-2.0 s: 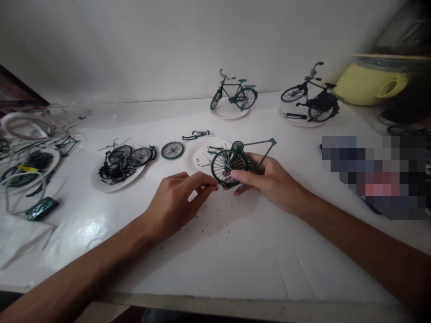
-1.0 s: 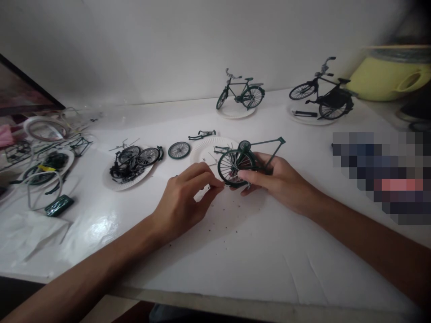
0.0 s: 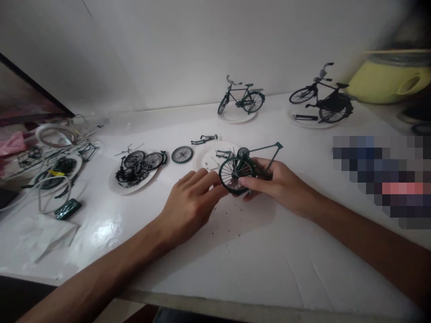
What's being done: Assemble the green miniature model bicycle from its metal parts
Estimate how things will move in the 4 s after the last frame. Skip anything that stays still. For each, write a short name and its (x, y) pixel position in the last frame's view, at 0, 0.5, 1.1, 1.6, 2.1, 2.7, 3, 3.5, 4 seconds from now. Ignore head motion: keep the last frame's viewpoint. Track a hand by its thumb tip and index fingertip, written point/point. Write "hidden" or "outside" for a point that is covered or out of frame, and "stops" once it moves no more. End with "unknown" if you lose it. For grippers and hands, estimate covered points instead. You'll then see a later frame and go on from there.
left hand: (220, 191)/(228, 194) (229, 188)/(224, 187) (231, 189)/(225, 194) (231, 191)/(228, 196) (231, 192)/(228, 195) (231, 193)/(227, 196) (230, 192)/(226, 197) (200, 165)/(200, 172) (164, 147)/(165, 158)
right hand: (237, 178)/(235, 172) (235, 180)/(235, 173) (236, 184)/(236, 177) (236, 186)/(233, 180) (237, 185)/(234, 180) (236, 185)/(233, 180) (236, 186)/(233, 181) (247, 169)/(237, 169) (251, 156)/(245, 157)

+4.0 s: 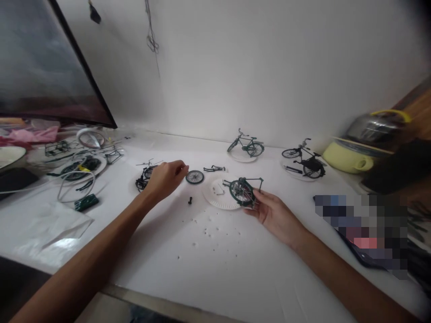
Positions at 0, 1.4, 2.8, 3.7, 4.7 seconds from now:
green model bicycle frame with rear wheel: (244, 192) (258, 189) (257, 187) (257, 181) (250, 187)
left hand: (188, 168)/(184, 176) (207, 185)/(209, 184) (239, 186)/(242, 188) (244, 197)/(247, 201) (245, 193)/(244, 195)
right hand: (253, 190)/(248, 189) (252, 192)/(253, 187) (260, 184)/(258, 181) (259, 186)/(259, 185) (247, 195)/(248, 190)

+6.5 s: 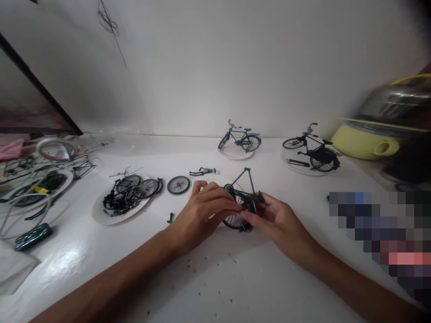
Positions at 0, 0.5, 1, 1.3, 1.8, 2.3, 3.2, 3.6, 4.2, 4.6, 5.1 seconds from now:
right hand: (241, 211)/(241, 204) (241, 211)/(240, 203) (242, 212)/(241, 206) (241, 212)/(240, 204) (242, 212)/(241, 205) (241, 212)/(240, 204) (240, 212)/(239, 203) (240, 212)/(239, 203) (240, 213)/(241, 206) (247, 206)/(241, 199) (249, 203)/(244, 196)

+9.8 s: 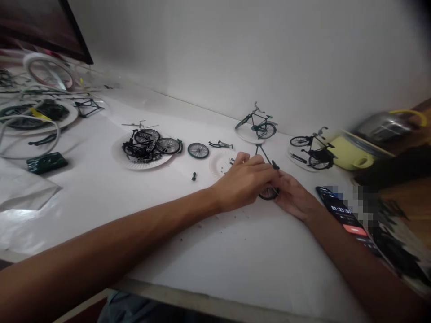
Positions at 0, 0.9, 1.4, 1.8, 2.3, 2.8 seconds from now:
green model bicycle frame with rear wheel: (267, 173) (268, 183) (270, 182) (267, 183) (271, 183) (265, 180)
left hand: (267, 181)/(271, 187) (276, 190)/(278, 189) (268, 190)/(282, 185) (273, 195)/(282, 191) (270, 184)/(277, 189) (264, 182)/(274, 184)
right hand: (273, 176)/(268, 175) (278, 184)/(272, 177) (278, 184)/(270, 179) (275, 183)/(266, 177) (279, 181)/(272, 176) (278, 178)/(265, 171)

